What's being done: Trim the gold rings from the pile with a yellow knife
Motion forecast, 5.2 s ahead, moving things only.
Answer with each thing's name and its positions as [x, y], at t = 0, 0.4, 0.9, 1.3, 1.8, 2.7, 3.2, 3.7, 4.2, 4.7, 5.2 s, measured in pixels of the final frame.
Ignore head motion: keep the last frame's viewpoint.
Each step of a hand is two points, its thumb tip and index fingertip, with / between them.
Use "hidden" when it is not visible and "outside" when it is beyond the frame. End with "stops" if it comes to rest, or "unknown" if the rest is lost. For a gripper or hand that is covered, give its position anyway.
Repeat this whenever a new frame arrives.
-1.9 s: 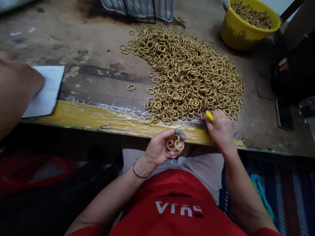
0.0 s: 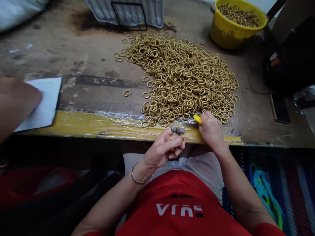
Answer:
yellow utility knife: [197, 119] [204, 133] [195, 140] [194, 142] [201, 124] [203, 132] [197, 133] [206, 118] [202, 133] [193, 142] [209, 119]
handful of gold rings: [174, 139] [176, 148] [176, 140] [175, 140] [174, 140] [172, 140] [174, 144] [173, 150] [178, 142] [172, 142] [173, 149]
gold ring: hidden hidden hidden hidden hidden hidden hidden hidden [188, 137] [186, 135] [184, 147]
left hand: [183, 138]/[181, 138] [188, 137]/[186, 141] [189, 139]/[187, 140] [187, 139]/[185, 143] [184, 140]/[180, 148] [187, 140]/[185, 141] [190, 147]/[184, 150] [181, 139]/[185, 141] [190, 143]/[188, 137] [186, 139]/[185, 142] [184, 148]/[181, 152]
right hand: [201, 121]/[198, 121] [193, 135]/[193, 141] [198, 140]/[192, 137] [195, 138]/[194, 138] [200, 123]/[199, 122] [191, 133]/[194, 142] [204, 133]/[202, 134] [204, 118]/[204, 121] [190, 129]/[194, 138] [194, 142]/[191, 143] [207, 118]/[207, 118]

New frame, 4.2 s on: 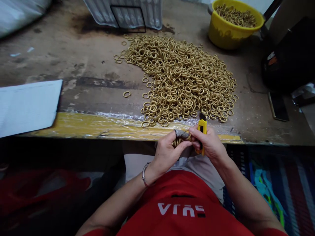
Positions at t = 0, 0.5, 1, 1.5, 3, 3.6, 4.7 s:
yellow utility knife: [201, 131] [192, 141] [208, 118] [211, 121] [207, 118] [211, 120] [210, 134]
handful of gold rings: [178, 141] [172, 141] [173, 147] [176, 145] [176, 155] hidden hidden
gold ring: [188, 136] [185, 134] [183, 145] hidden hidden hidden hidden
gold ring: hidden hidden hidden hidden hidden [202, 119] [192, 135]
left hand: [190, 142]/[188, 136] [186, 138]/[185, 141] [183, 146]/[181, 151] [184, 133]/[182, 132] [178, 163]/[177, 158] [183, 149]/[181, 152] [192, 138]/[189, 138]
right hand: [189, 127]/[193, 136] [194, 140]/[191, 142] [206, 117]/[207, 117] [199, 123]/[201, 129] [204, 118]/[206, 120] [202, 120]/[203, 124] [199, 133]/[195, 132]

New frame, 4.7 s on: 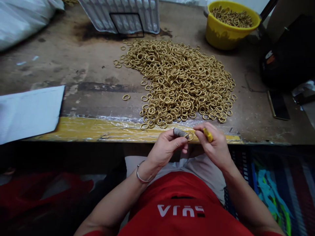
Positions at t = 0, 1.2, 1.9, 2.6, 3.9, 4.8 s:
yellow utility knife: [208, 135] [203, 134] [191, 146] [211, 124] [192, 140] [204, 120]
handful of gold rings: hidden hidden hidden [178, 166] hidden [167, 147]
gold ring: hidden hidden hidden [204, 131] [185, 133] hidden
left hand: [189, 139]/[187, 140] [180, 141]/[184, 144] [181, 144]/[182, 144] [185, 167]/[180, 165] [186, 138]/[184, 141] [172, 133]/[177, 141]
right hand: [197, 134]/[193, 133] [187, 138]/[183, 137] [196, 143]/[187, 139] [215, 128]/[212, 129] [197, 140]/[190, 137] [196, 120]/[197, 124]

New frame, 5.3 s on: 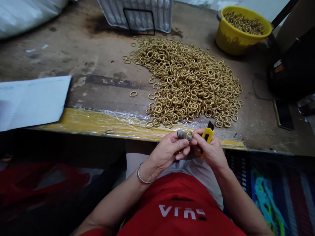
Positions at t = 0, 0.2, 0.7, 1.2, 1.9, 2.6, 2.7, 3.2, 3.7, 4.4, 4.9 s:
yellow utility knife: [208, 135] [199, 141] [195, 141] [196, 120] [210, 128] [200, 142] [199, 141] [216, 126] [210, 136] [208, 142] [195, 141]
handful of gold rings: [178, 151] [177, 148] [176, 142] hidden hidden [178, 139] [179, 140] [175, 145] [169, 142] [173, 146] [171, 146]
gold ring: hidden hidden hidden hidden [198, 129] [192, 133] [192, 133] [188, 143] hidden hidden hidden
gold ring: hidden hidden hidden hidden hidden hidden hidden hidden [193, 140] [188, 141] [184, 141]
left hand: [192, 141]/[192, 143] [192, 141]/[187, 145] [192, 141]/[189, 142] [183, 138]/[179, 148] [192, 134]/[192, 133] [194, 138]/[190, 142] [194, 138]/[190, 141] [187, 150]/[187, 148] [181, 141]/[180, 138] [188, 147]/[186, 148] [186, 152]/[181, 152]
right hand: [194, 133]/[193, 137] [197, 140]/[192, 139] [201, 141]/[194, 139] [198, 122]/[194, 121] [200, 123]/[204, 130] [202, 142]/[199, 142] [202, 142]/[199, 143] [204, 126]/[206, 133] [196, 136]/[194, 137] [193, 141]/[191, 142] [205, 138]/[198, 138]

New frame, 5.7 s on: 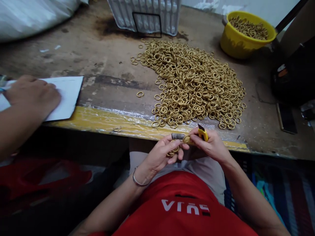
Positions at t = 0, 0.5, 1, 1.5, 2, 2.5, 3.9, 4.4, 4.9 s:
yellow utility knife: [203, 134] [194, 145] [206, 125] [189, 117] [203, 132] [207, 138] [222, 123] [222, 140] [205, 149]
handful of gold rings: [172, 151] [176, 144] [177, 154] [170, 148] [175, 147] [180, 146] hidden [193, 148] [189, 145]
gold ring: [187, 139] [190, 138] [189, 151] hidden hidden hidden hidden hidden hidden
left hand: [183, 142]/[185, 142] [191, 142]/[187, 146] [188, 155]/[184, 158] [176, 139]/[180, 144] [186, 140]/[188, 141] [192, 150]/[194, 150] [194, 155]/[190, 154] [205, 140]/[203, 143] [204, 146]/[199, 148]
right hand: [191, 136]/[190, 141] [199, 144]/[191, 141] [213, 130]/[208, 131] [188, 118]/[189, 121] [195, 138]/[199, 140] [196, 138]/[199, 147] [219, 124]/[223, 126] [210, 139]/[208, 144] [208, 147]/[202, 145]

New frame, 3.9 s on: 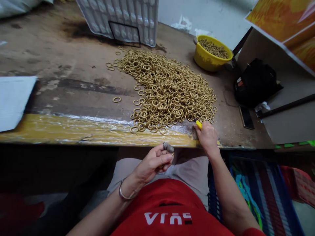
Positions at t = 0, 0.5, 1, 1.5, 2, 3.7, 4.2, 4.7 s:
yellow utility knife: [199, 125] [197, 139] [185, 150] [184, 150] [186, 127] [204, 137] [211, 129] [197, 126]
handful of gold rings: hidden [172, 149] [168, 147] [167, 147] [164, 152] hidden hidden hidden
left hand: [173, 155]/[170, 156] [182, 140]/[181, 144] [182, 146]/[178, 149] [180, 147]/[178, 149] [173, 141]/[171, 146] [169, 156]/[168, 152] [165, 172]/[164, 172] [184, 145]/[184, 147]
right hand: [196, 125]/[200, 127] [187, 139]/[186, 144] [187, 148]/[182, 146] [188, 147]/[183, 147] [190, 129]/[186, 130] [197, 134]/[197, 138] [208, 127]/[208, 129] [196, 126]/[194, 126]

